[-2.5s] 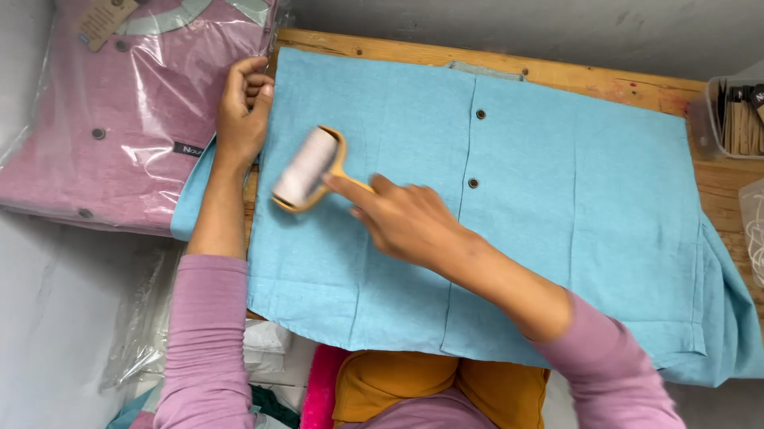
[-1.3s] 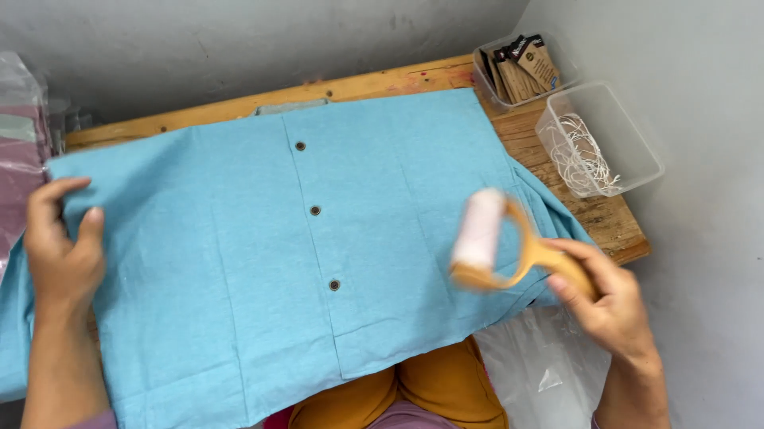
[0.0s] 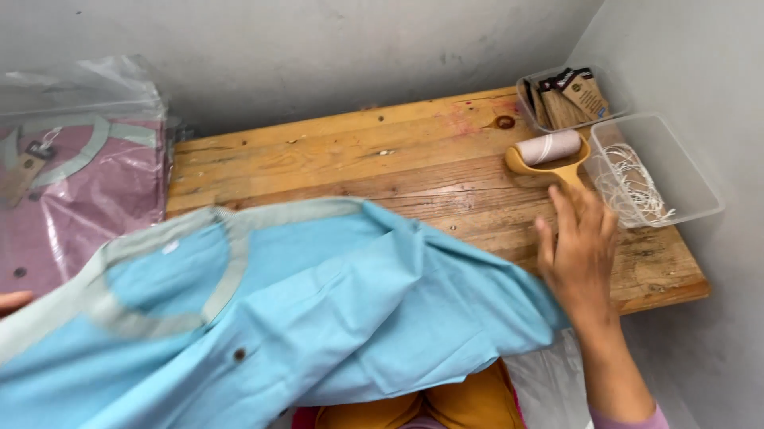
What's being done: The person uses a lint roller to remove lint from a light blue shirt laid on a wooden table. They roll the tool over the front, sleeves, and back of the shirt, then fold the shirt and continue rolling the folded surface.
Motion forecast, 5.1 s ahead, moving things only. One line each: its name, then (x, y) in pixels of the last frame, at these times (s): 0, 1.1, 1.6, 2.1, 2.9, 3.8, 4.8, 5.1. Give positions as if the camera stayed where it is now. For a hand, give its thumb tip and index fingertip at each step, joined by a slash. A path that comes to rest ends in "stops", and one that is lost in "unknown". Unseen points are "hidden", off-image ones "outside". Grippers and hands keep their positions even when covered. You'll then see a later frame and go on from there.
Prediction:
light blue shirt with grey trim: hidden (288, 325) outside (186, 319) (241, 267) (215, 302) (211, 297) (217, 294)
yellow-handled lint roller: (559, 170) (558, 167) (558, 167) (558, 167) (558, 167) (289, 228) (241, 197) (387, 229)
right hand: (537, 225)/(546, 195) (281, 386)/(339, 340) outside (576, 228)/(570, 234) (552, 207)/(552, 195) (297, 234)/(289, 230) (244, 199)/(240, 195) (396, 239)/(385, 224)

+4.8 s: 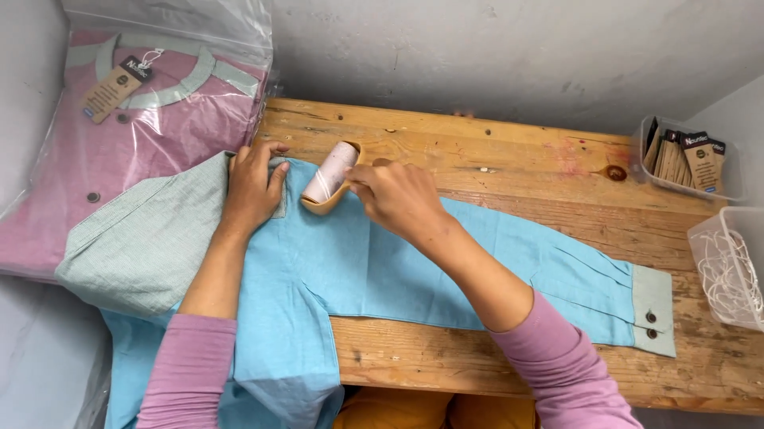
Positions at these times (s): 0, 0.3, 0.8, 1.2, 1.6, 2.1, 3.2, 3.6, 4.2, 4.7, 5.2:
light blue shirt with grey trim: (281, 274) (285, 272) (283, 272) (289, 270) (292, 266) (298, 269) (275, 276) (280, 274) (287, 266) (284, 272) (290, 269)
yellow-handled lint roller: (344, 181) (497, 261) (340, 252) (464, 265) (364, 201) (556, 263) (336, 191) (451, 231) (593, 260) (364, 266) (512, 268)
left hand: (287, 164)/(285, 150) (286, 165)/(284, 149) (287, 163)/(287, 161) (285, 158)/(288, 159) (273, 155)/(281, 155) (295, 183)/(292, 162) (239, 168)/(221, 137) (248, 165)/(232, 135) stops
right hand: (355, 188)/(350, 181) (517, 278)/(506, 258) (362, 262)/(351, 256) (487, 277)/(474, 271) (380, 209)/(373, 203) (585, 272)/(569, 259) (354, 197)/(341, 185) (471, 236)/(455, 225) (628, 274)/(606, 258) (388, 270)/(368, 261) (552, 287)/(525, 267)

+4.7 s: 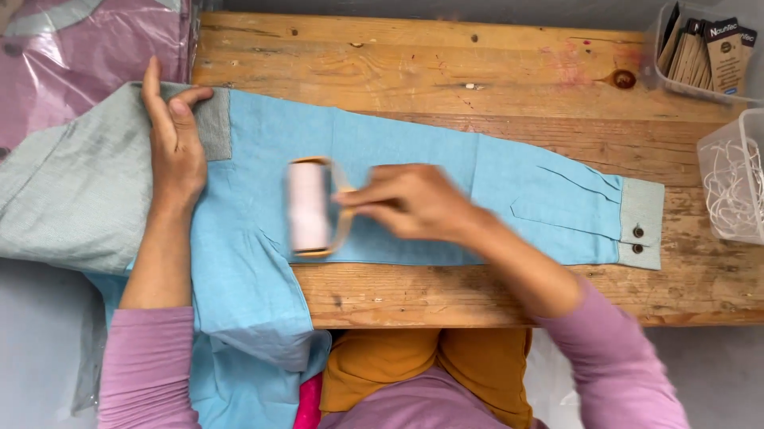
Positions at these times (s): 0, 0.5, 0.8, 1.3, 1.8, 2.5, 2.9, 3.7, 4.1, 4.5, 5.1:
light blue shirt with grey trim: (245, 220) (252, 218) (244, 229) (246, 227) (244, 230) (242, 240) (243, 231) (242, 242) (241, 237) (243, 230) (252, 219)
yellow-handled lint roller: (334, 207) (500, 198) (351, 217) (475, 215) (530, 245) (342, 163) (458, 181) (424, 171) (306, 141) (536, 186) (604, 235)
left hand: (175, 100)/(151, 60) (178, 99)/(153, 58) (178, 101)/(157, 62) (191, 104)/(170, 63) (191, 105)/(173, 65) (189, 106)/(169, 64) (189, 104)/(172, 63) (195, 107)/(177, 70) (191, 105)/(177, 72) (182, 98)/(171, 65) (212, 108)/(205, 78)
right hand: (359, 210)/(335, 201) (543, 215)/(513, 195) (382, 222)/(355, 211) (504, 223)/(479, 207) (562, 251)/(541, 241) (369, 174)/(348, 160) (491, 195)/(467, 180) (450, 174)/(427, 163) (331, 148)/(308, 133) (581, 202)/(550, 183) (649, 250)/(619, 228)

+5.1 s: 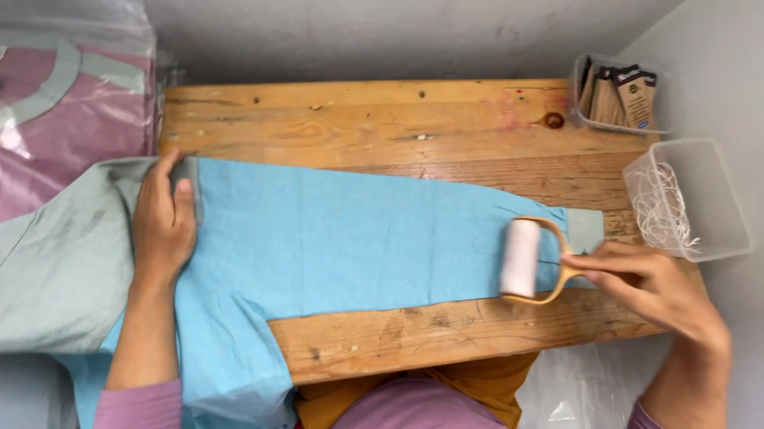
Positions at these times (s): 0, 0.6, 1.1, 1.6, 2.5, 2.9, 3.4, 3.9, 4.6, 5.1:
light blue shirt with grey trim: (227, 280) (239, 271) (313, 318) (286, 352) (381, 389) (526, 403) (519, 396) (546, 335) (540, 298) (496, 282)
yellow-handled lint roller: (552, 265) (543, 209) (609, 185) (609, 185) (609, 185) (609, 185) (609, 185) (609, 185) (609, 185) (559, 112)
left hand: (182, 181)/(174, 152) (196, 191)/(182, 149) (236, 336)/(244, 334) (436, 314)/(432, 308) (117, 412)/(126, 397) (428, 341)/(442, 338) (476, 405)/(460, 394) (220, 341)/(225, 343) (187, 208)/(176, 200) (171, 213)/(148, 176)
right hand: (590, 275)/(563, 257) (569, 233)/(559, 207) (519, 221)/(530, 181) (503, 325)/(503, 324) (604, 353)/(599, 335) unknown

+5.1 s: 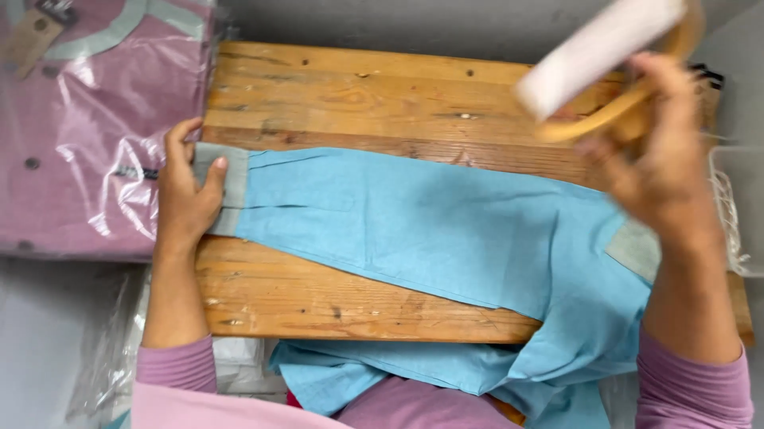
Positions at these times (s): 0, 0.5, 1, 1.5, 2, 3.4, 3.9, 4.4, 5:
light blue shirt with grey trim: (525, 268) (512, 265) (489, 297) (485, 267) (474, 287) (485, 287) (495, 285) (532, 288) (552, 251)
yellow-handled lint roller: (627, 89) (328, 220) (433, 244) (561, 283) (325, 174) (414, 212) (445, 214) (612, 232) (605, 119)
left hand: (216, 159)/(199, 120) (199, 154)/(183, 121) (198, 151)/(184, 122) (193, 150)/(178, 124) (196, 165)/(188, 127) (172, 150)/(161, 125) (170, 150)/(156, 124) (169, 160)/(162, 132) (170, 157)/(159, 127)
right hand: (586, 138)/(623, 75) (360, 233)/(359, 219) (454, 259)/(442, 248) (589, 301)/(564, 283) (356, 186)/(353, 173) (447, 225)/(434, 199) (482, 227)/(466, 199) (622, 262)/(645, 263) (642, 145)/(656, 125)

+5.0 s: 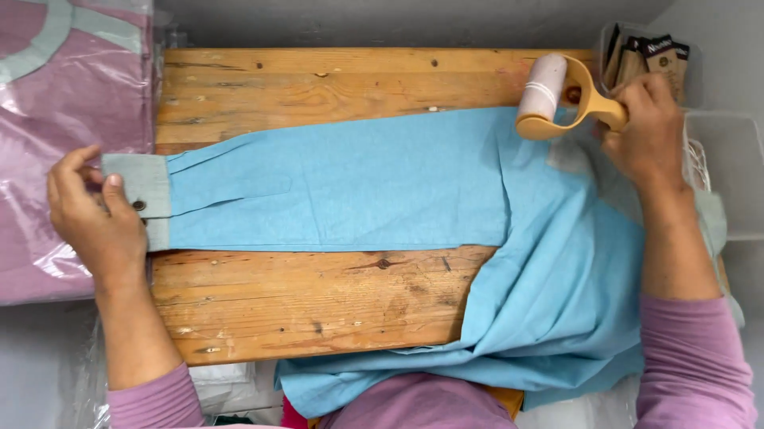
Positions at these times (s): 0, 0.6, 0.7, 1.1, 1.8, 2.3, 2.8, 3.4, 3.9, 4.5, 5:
light blue shirt with grey trim: (525, 244) (523, 246) (526, 249) (480, 234) (509, 241) (489, 219) (490, 239) (495, 233) (500, 239) (497, 218) (483, 264)
yellow-handled lint roller: (571, 101) (408, 193) (508, 195) (326, 189) (454, 190) (268, 189) (370, 154) (502, 158) (456, 141) (332, 211) (388, 212)
left hand: (114, 183)/(95, 152) (112, 167)/(101, 139) (113, 168)/(99, 139) (103, 167)/(86, 140) (101, 166)/(79, 140) (62, 160)/(44, 142) (67, 159)/(55, 137) (101, 173)/(62, 142) (86, 173)/(82, 139) (89, 163)/(81, 149) (72, 158)/(73, 152)
right hand: (609, 124)/(621, 103) (445, 195)/(438, 185) (542, 198)/(536, 193) (358, 189)/(359, 183) (490, 193)/(481, 174) (301, 191)/(292, 177) (393, 152)/(385, 134) (539, 165)/(523, 144) (497, 150)/(481, 129) (366, 216)/(345, 199) (426, 220)/(403, 202)

